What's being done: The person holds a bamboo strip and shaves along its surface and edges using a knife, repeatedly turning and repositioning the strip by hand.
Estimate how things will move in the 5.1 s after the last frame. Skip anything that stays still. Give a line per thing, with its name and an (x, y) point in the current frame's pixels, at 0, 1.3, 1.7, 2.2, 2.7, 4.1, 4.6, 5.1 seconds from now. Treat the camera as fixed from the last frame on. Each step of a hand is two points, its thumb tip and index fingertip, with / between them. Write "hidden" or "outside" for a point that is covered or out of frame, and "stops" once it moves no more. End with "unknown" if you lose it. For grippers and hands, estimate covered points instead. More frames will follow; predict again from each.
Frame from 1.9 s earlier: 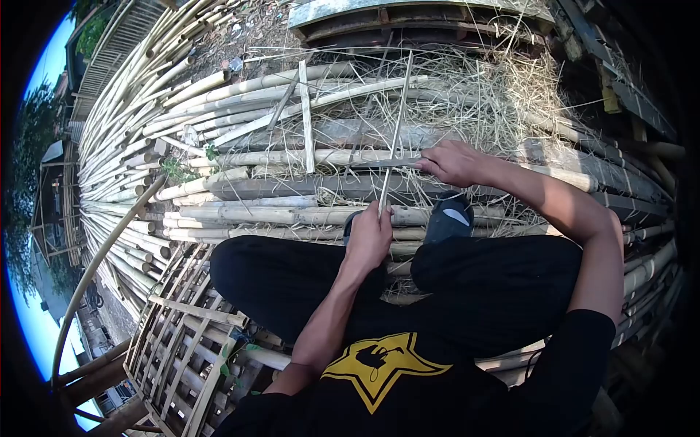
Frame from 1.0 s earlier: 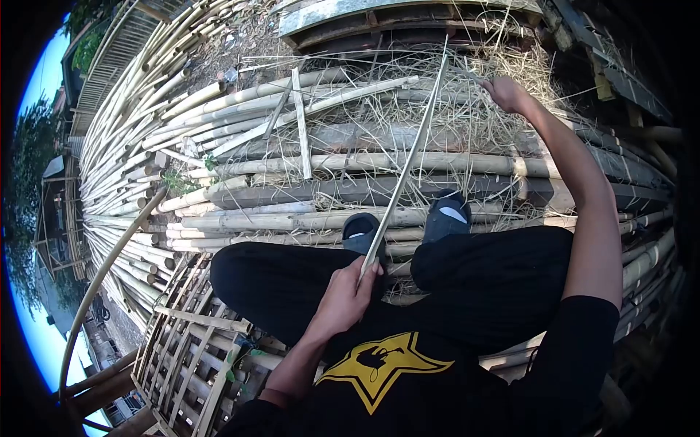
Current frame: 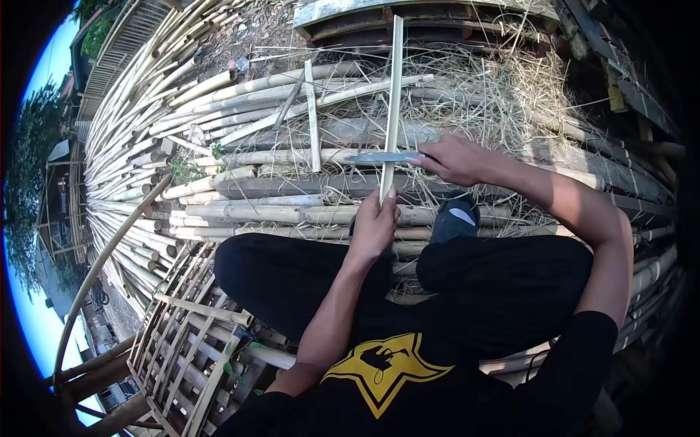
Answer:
long flat pale bamboo strip: (392, 133) (415, 154) (408, 142) (399, 140) (401, 151) (425, 147) (419, 131) (421, 141)
steel knife with black handle: (401, 157) (462, 98) (537, 65) (410, 162) (433, 121) (471, 82) (527, 63) (448, 88)
left hand: (394, 191)/(403, 195) (409, 207)/(410, 220) (403, 208)/(406, 219) (399, 199)/(402, 211) (398, 207)/(399, 221) (404, 215)/(403, 235) (406, 207)/(407, 223) (401, 210)/(399, 226)
right hand: (415, 161)/(432, 163) (471, 99)/(488, 112) (533, 70)/(540, 84) (422, 162)/(440, 166) (442, 125)/(457, 134) (478, 85)/(495, 99) (528, 64)/(533, 78) (459, 90)/(477, 101)

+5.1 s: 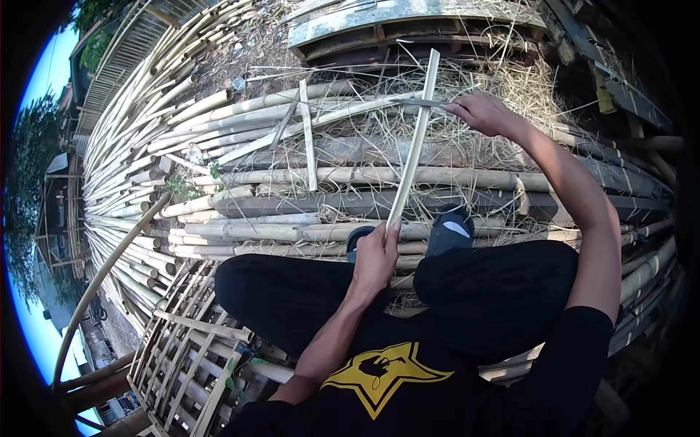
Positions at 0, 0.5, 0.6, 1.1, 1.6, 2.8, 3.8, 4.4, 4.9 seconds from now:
long flat pale bamboo strip: (412, 158) (408, 149) (398, 152) (385, 155) (417, 162) (414, 155) (391, 161) (404, 157) (379, 153)
steel knife with black handle: (437, 105) (515, 70) (490, 72) (402, 177) (463, 91) (532, 59) (400, 187) (472, 90) (401, 179)
left hand: (396, 225)/(394, 241) (401, 223)/(401, 242) (400, 219)/(400, 238) (407, 221)/(394, 233) (425, 236)/(408, 244) (394, 234)/(395, 258) (407, 221)/(396, 234) (413, 231)/(406, 243) (405, 217)/(393, 233)
right hand: (448, 107)/(466, 116) (519, 78)/(530, 92) (495, 82)/(509, 101) (414, 180)/(427, 179) (468, 93)/(489, 108) (536, 63)/(549, 83) (412, 189)/(430, 191) (476, 94)/(486, 108) (413, 183)/(428, 187)

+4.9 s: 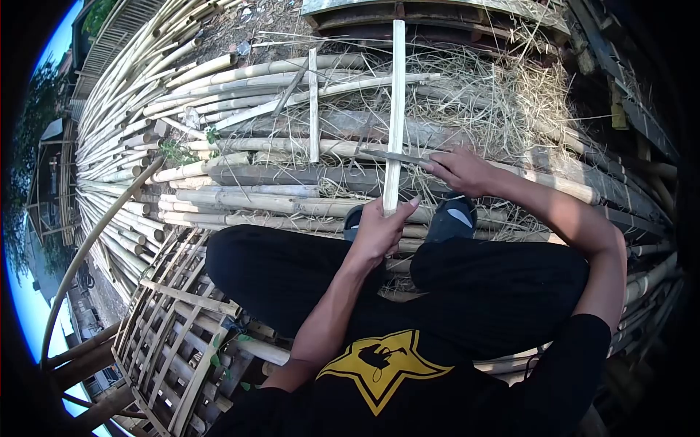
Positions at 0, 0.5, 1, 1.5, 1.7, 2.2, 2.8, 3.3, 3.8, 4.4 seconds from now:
long flat pale bamboo strip: (396, 129) (402, 136) (410, 127) (405, 126) (406, 127) (408, 126) (406, 129) (401, 111) (408, 130) (433, 127)
steel knife with black handle: (413, 160) (416, 165) (555, 70) (413, 163) (414, 162) (516, 69) (412, 162) (502, 100) (458, 103) (457, 117)
left hand: (416, 200)/(402, 215) (416, 206)/(400, 220) (419, 207)/(405, 225) (419, 202)/(402, 219) (419, 205)/(402, 220) (421, 209)/(408, 228) (419, 205)/(402, 223) (415, 208)/(399, 225) (424, 209)/(411, 223) (426, 205)/(403, 191)
right hand: (426, 165)/(440, 171) (427, 167)/(442, 168) (551, 78)/(556, 91) (428, 166)/(441, 168) (428, 169)/(441, 173) (521, 76)/(532, 90) (424, 167)/(436, 170) (508, 102)/(521, 121) (444, 116)/(462, 136) (429, 129)/(439, 144)

